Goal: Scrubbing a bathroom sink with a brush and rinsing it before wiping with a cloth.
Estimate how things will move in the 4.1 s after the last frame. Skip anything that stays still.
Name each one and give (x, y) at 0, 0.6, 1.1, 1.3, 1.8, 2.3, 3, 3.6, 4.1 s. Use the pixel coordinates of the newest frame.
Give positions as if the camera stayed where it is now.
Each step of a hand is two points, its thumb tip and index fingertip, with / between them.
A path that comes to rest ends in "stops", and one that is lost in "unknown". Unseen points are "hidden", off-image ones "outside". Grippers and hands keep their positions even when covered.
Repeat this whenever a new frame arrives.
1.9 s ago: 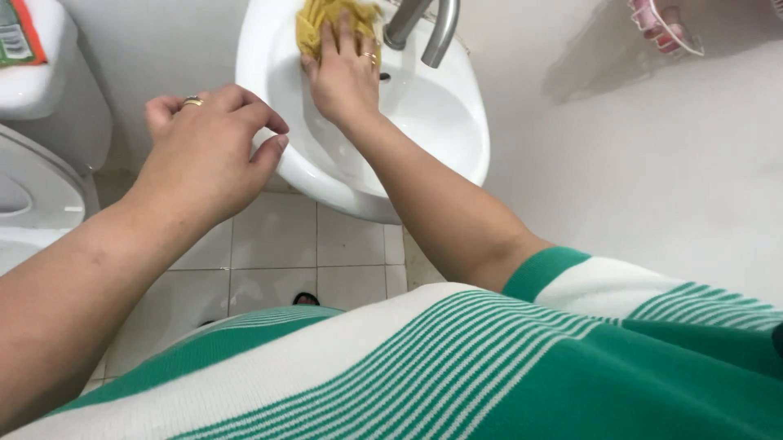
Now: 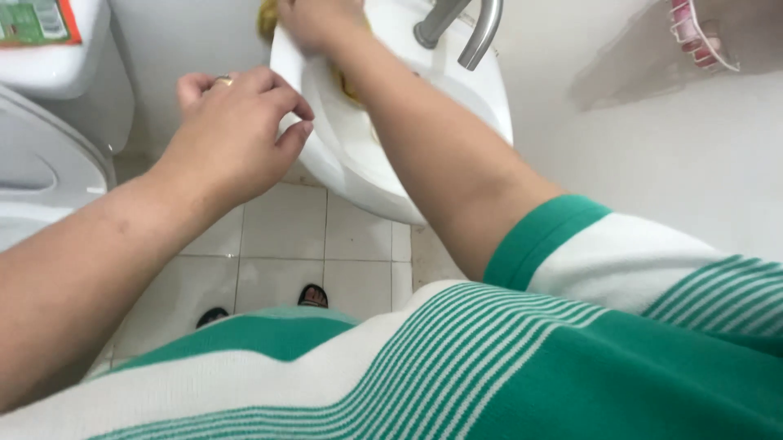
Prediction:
yellow cloth: (306, 37) (337, 78) (439, 129) (345, 94) (392, 129) (292, 63) (471, 112) (415, 169) (357, 200)
left hand: (298, 131)/(300, 130) (306, 112)/(296, 107) (319, 124)/(316, 120) (322, 126)/(318, 120) (309, 125)/(309, 119) (318, 118)/(311, 118) (328, 122)/(328, 124) (367, 109)/(361, 108) (382, 126)/(378, 119)
right hand: (278, 7)/(285, 5) (290, 105)/(301, 47) (420, 148)/(424, 146) (327, 118)/(321, 129) (400, 153)/(406, 153) (300, 120)/(285, 125) (482, 110)/(487, 91) (363, 134)/(353, 124) outside

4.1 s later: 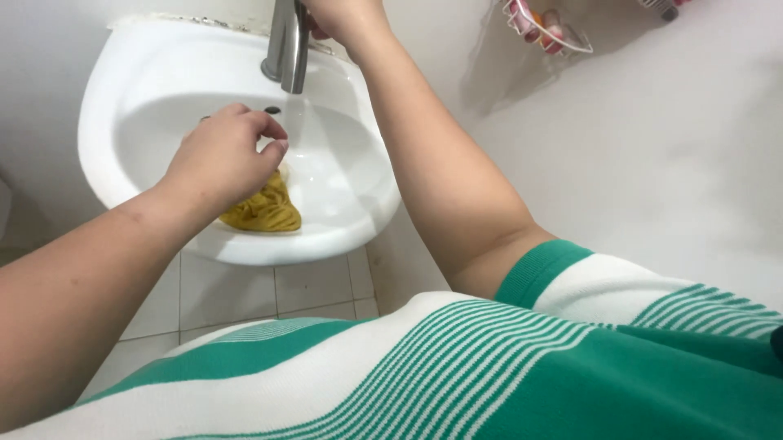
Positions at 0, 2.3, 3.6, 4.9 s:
left hand: (276, 148)/(274, 143) (268, 116)/(267, 132) (270, 20)/(272, 40) (225, 69)/(235, 103)
right hand: outside (360, 18)/(329, 12) (341, 13)/(322, 20) (332, 4)/(303, 12)

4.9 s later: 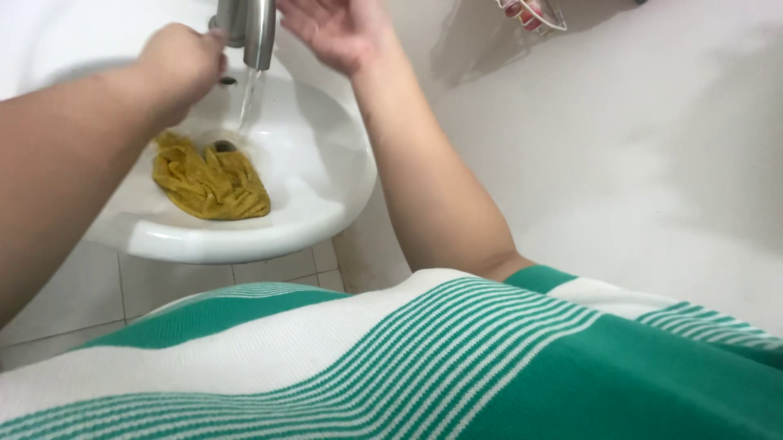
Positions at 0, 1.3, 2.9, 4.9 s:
left hand: (218, 33)/(226, 71) (268, 76)/(273, 110) (249, 100)/(247, 102) (177, 63)/(184, 86)

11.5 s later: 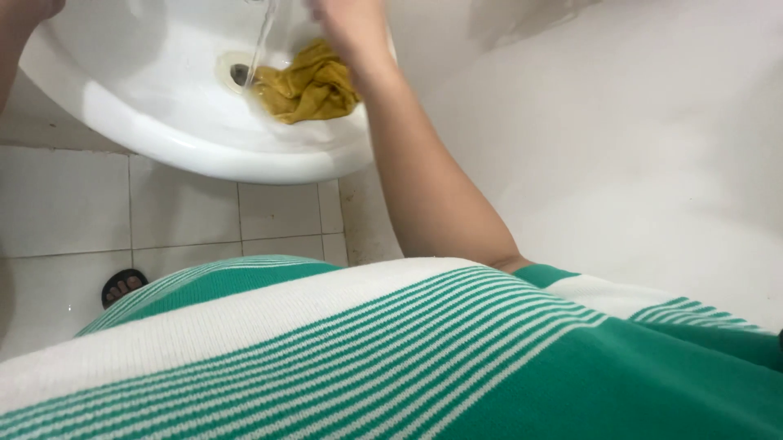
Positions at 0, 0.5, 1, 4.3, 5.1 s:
right hand: outside/(323, 1) (194, 2)/(167, 32) outside/(232, 9) unknown

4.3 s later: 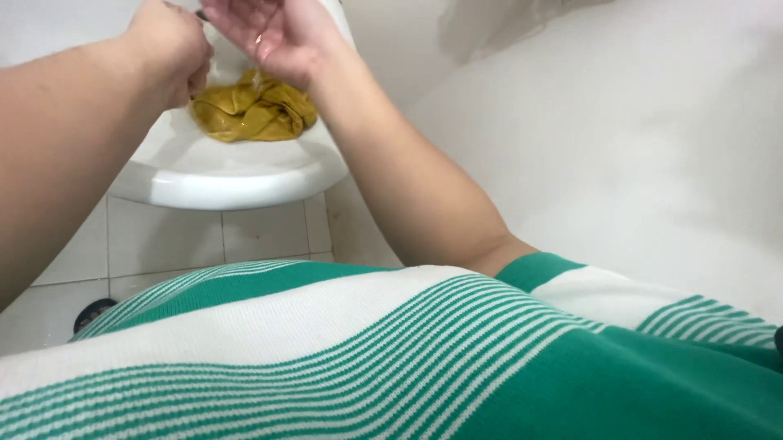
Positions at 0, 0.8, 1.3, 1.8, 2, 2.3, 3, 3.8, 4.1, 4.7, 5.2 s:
left hand: (206, 21)/(217, 34) (243, 49)/(261, 69) (269, 3)/(295, 45) (237, 46)/(241, 59) (289, 53)/(269, 43) (292, 57)/(296, 75) (313, 37)/(285, 60) (246, 27)/(246, 43) (242, 63)/(244, 73) (293, 63)/(293, 76) (251, 35)/(256, 42)

